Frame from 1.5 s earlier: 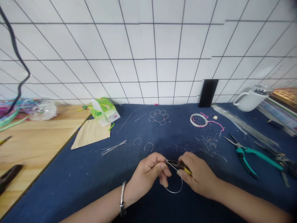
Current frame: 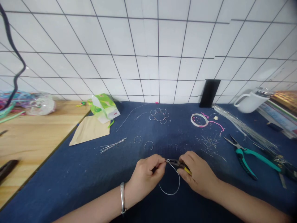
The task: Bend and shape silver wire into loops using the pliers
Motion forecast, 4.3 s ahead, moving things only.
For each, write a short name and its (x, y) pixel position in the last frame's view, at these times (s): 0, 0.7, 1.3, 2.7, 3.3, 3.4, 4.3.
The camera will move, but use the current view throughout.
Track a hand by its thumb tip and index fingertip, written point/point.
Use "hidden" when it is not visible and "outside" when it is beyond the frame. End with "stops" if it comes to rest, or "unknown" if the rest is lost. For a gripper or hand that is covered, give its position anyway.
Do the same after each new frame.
yellow-handled pliers: (181, 165) (182, 166) (181, 165) (187, 155) (186, 161) (183, 167) (175, 172)
large silver wire loop: (169, 179) (170, 180) (170, 177) (165, 166) (159, 173) (156, 172) (153, 174)
left hand: (163, 163)/(164, 168) (162, 163)/(163, 170) (162, 162)/(163, 167) (159, 158)/(164, 155) (158, 158)/(163, 160) (157, 157)/(162, 160) (156, 157)/(162, 162)
right hand: (179, 170)/(181, 166) (180, 170)/(181, 168) (179, 169)/(180, 166) (186, 159)/(187, 152) (184, 165)/(183, 168) (183, 167)/(179, 175) (175, 164)/(171, 181)

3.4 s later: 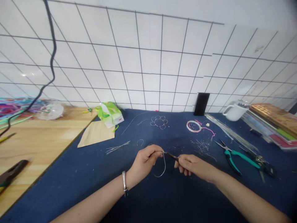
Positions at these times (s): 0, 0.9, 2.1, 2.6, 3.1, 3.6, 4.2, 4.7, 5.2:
yellow-handled pliers: (180, 160) (174, 164) (180, 153) (175, 151) (177, 150) (175, 154) (175, 153) (177, 152) (182, 147)
large silver wire loop: (159, 165) (156, 166) (159, 160) (164, 165) (170, 163) (167, 168) (169, 168) (168, 167) (171, 160)
left hand: (160, 152)/(163, 155) (159, 152)/(164, 156) (158, 151)/(161, 149) (163, 157)/(166, 158) (167, 157)/(167, 160) (166, 159)/(167, 163) (168, 158)/(168, 164) (168, 160)/(167, 166) (166, 156)/(166, 160)
right hand: (180, 160)/(177, 168) (174, 157)/(170, 172) (179, 155)/(178, 157) (170, 161)/(170, 157) (174, 162)/(173, 156) (172, 163)/(170, 161) (171, 165)/(171, 159) (172, 163)/(173, 157) (177, 155)/(178, 150)

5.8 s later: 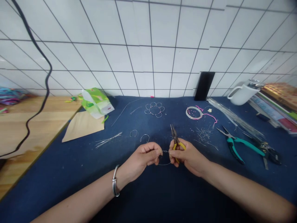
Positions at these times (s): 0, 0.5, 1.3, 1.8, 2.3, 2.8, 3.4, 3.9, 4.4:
yellow-handled pliers: (177, 142) (176, 146) (175, 150) (175, 151) (174, 151) (174, 151) (179, 142) (173, 159) (173, 161)
large silver wire loop: (165, 158) (162, 153) (165, 160) (164, 161) (164, 161) (165, 159) (155, 148) (157, 158) (154, 164)
left hand: (160, 151)/(161, 155) (154, 144)/(155, 149) (158, 150)/(161, 150) (158, 151)/(162, 150) (159, 151)/(162, 152) (159, 151)/(161, 154) (152, 143)/(155, 147) (155, 150)/(158, 157) (153, 153)/(158, 159)
right hand: (172, 152)/(171, 147) (176, 147)/(174, 143) (172, 153)/(173, 147) (172, 153)/(174, 150) (173, 153)/(174, 149) (172, 153)/(175, 150) (177, 147)/(177, 144) (173, 161)/(173, 167) (173, 163)/(173, 170)

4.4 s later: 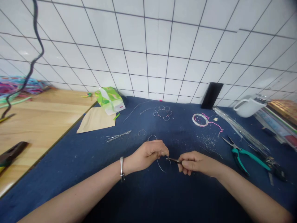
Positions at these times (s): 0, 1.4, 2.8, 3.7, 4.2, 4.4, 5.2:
yellow-handled pliers: (181, 163) (170, 133) (169, 136) stops
large silver wire loop: (164, 163) (151, 123) (151, 125) (149, 127) (148, 124) (150, 126) (150, 127)
left hand: (164, 152)/(168, 158) (153, 111)/(155, 117) (155, 113)/(157, 120) (155, 117)/(156, 124) (153, 113)/(154, 121) (156, 115)/(156, 123) (155, 116)/(156, 124)
right hand: (182, 164)/(180, 172) (169, 131)/(167, 138) (167, 137)/(166, 141) stops

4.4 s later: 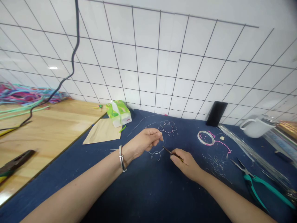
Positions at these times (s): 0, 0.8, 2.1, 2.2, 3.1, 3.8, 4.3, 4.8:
yellow-handled pliers: (175, 155) (176, 156) (176, 155) (176, 154) (177, 154) (177, 154) (177, 150) (182, 149)
large silver wire loop: (156, 144) (156, 144) (157, 140) (157, 140) (157, 143) (158, 142) (157, 138) (170, 157)
left hand: (163, 133)/(162, 141) (162, 134)/(162, 142) (161, 131)/(162, 138) (161, 132)/(162, 138) (162, 134)/(163, 141) (161, 133)/(163, 139) (159, 129)/(161, 135) (173, 147)/(173, 153)
right hand: (172, 157)/(172, 159) (172, 157)/(171, 159) (173, 156)/(173, 157) (173, 155)/(174, 156) (174, 154)/(175, 157) (174, 155)/(175, 156) (175, 152)/(178, 152) (176, 154)/(175, 157)

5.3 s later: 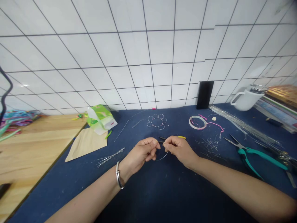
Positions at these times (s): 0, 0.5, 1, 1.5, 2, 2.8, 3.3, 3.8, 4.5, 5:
large silver wire loop: (160, 151) (159, 152) (158, 155) (158, 151) (159, 142) (158, 145) (159, 145) (160, 141) (161, 137) (161, 141)
left hand: (158, 141)/(160, 148) (156, 141)/(158, 148) (157, 142)/(160, 148) (155, 140)/(158, 147) (150, 137)/(153, 142) (150, 137)/(153, 144) (152, 138)/(154, 145) (152, 139)/(154, 145) (160, 146)/(161, 144) (157, 143)/(156, 142)
right hand: (166, 145)/(165, 147) (165, 147)/(164, 149) (164, 149)/(165, 155) (164, 147)/(166, 152) (167, 139)/(166, 144) (166, 143)/(164, 145) (167, 140)/(166, 144) (170, 136)/(168, 139) stops

